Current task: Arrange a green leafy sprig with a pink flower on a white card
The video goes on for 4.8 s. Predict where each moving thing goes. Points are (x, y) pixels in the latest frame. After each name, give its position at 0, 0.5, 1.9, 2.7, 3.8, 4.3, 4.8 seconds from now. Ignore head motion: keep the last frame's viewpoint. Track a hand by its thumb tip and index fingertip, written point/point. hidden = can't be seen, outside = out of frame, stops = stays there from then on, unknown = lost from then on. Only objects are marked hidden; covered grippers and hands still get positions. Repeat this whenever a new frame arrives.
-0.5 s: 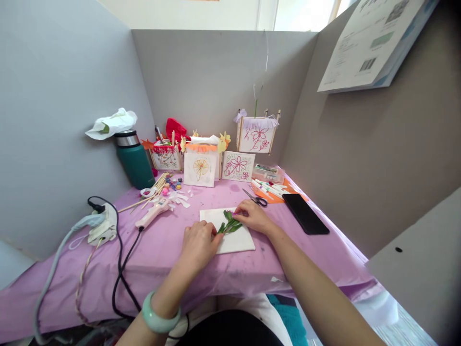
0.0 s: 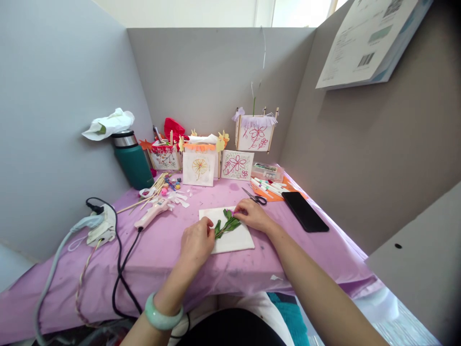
left hand: (210, 230)/(212, 227) (215, 230)/(215, 233) (212, 240)/(216, 242) (216, 239)/(217, 245) (216, 240)/(217, 243) (207, 239)/(211, 241) (211, 236)/(214, 236)
right hand: (235, 215)/(236, 216) (235, 209)/(234, 211) (228, 236)/(227, 240) (226, 235)/(233, 248) (227, 260)/(221, 249) (232, 236)/(224, 236) (220, 234)/(215, 236)

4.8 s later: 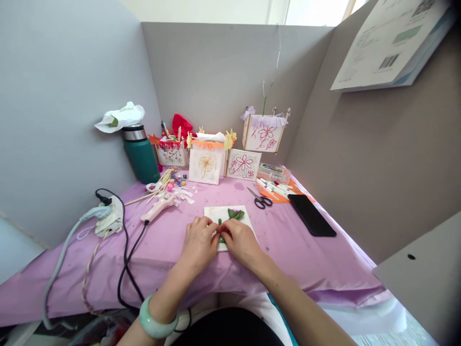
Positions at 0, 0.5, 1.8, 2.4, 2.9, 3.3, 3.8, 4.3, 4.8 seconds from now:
left hand: (216, 233)/(219, 233) (215, 230)/(219, 231) (215, 231)/(219, 234) (215, 230)/(218, 235) (217, 230)/(218, 228) (217, 231)/(221, 224) (216, 232)/(220, 223) (215, 229)/(220, 229) (222, 232)/(227, 231)
right hand: (225, 232)/(220, 233) (227, 229)/(221, 229) (225, 228)/(221, 229) (222, 231)/(218, 231) (223, 230)/(219, 231) (241, 240)/(234, 236) (226, 274)/(224, 243) (226, 266)/(225, 244) (230, 264)/(227, 245)

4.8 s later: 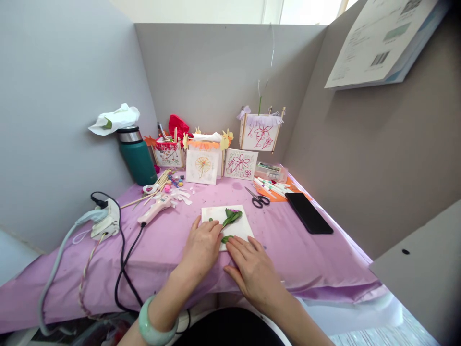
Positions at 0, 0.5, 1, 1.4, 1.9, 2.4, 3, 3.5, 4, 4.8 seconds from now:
right hand: (227, 265)/(225, 245) (229, 264)/(225, 246) (227, 219)/(230, 228) (225, 221)/(224, 225) (222, 224)/(222, 230) (225, 226)/(225, 230) (221, 222)/(221, 228) (225, 224)/(224, 227) (231, 223)/(229, 224) (230, 223)/(229, 225)

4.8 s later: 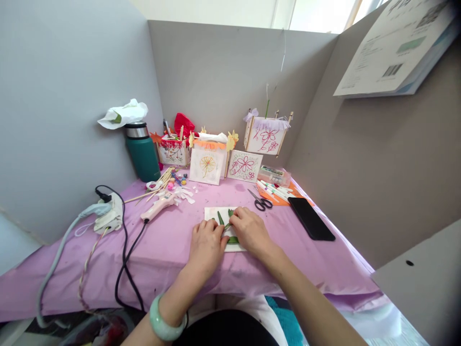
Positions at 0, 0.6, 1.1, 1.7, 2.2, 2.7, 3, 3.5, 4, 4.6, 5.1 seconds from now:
left hand: (225, 235)/(224, 231) (225, 236)/(227, 226) (226, 235)/(232, 227) (227, 236)/(232, 232) (224, 233)/(228, 219) (231, 247)/(236, 231) (232, 248)/(233, 230) (227, 238)/(227, 223) (228, 238)/(226, 222) (236, 243)/(236, 226) (236, 242)/(238, 228)
right hand: (233, 224)/(232, 226) (244, 236)/(240, 238) (241, 238)/(240, 236) (228, 254)/(231, 234) (233, 253)/(234, 237) (222, 260)/(228, 230) (229, 258)/(237, 234) (228, 257)/(236, 234) (229, 256)/(236, 235) (246, 216)/(247, 221) (236, 213)/(234, 215)

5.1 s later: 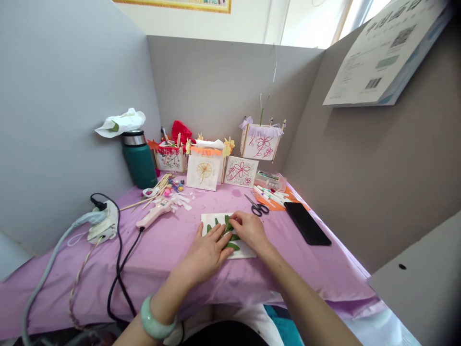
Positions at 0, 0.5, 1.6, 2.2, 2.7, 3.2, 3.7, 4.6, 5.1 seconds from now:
right hand: (233, 220)/(231, 222) (228, 218)/(226, 220) (239, 224)/(234, 224) (235, 225)/(227, 225) (233, 225)/(232, 226) (236, 223)/(236, 226) (240, 226)/(238, 227) (232, 249)/(230, 233) (242, 234)/(238, 234)

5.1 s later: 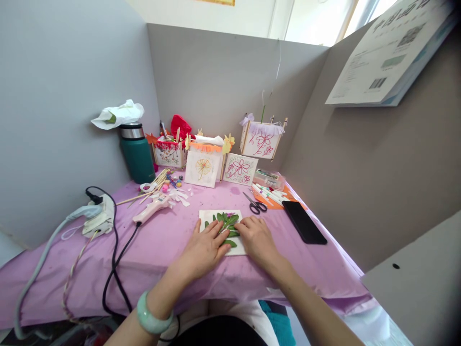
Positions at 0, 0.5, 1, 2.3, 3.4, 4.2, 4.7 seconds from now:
left hand: (231, 246)/(232, 231) (231, 246)/(231, 231) (230, 245)/(231, 231) (220, 250)/(222, 231) (213, 225)/(217, 227) stops
right hand: (240, 231)/(236, 231) (239, 228)/(238, 229) (239, 227)/(239, 230) (221, 269)/(224, 237) (221, 262)/(227, 232) unknown

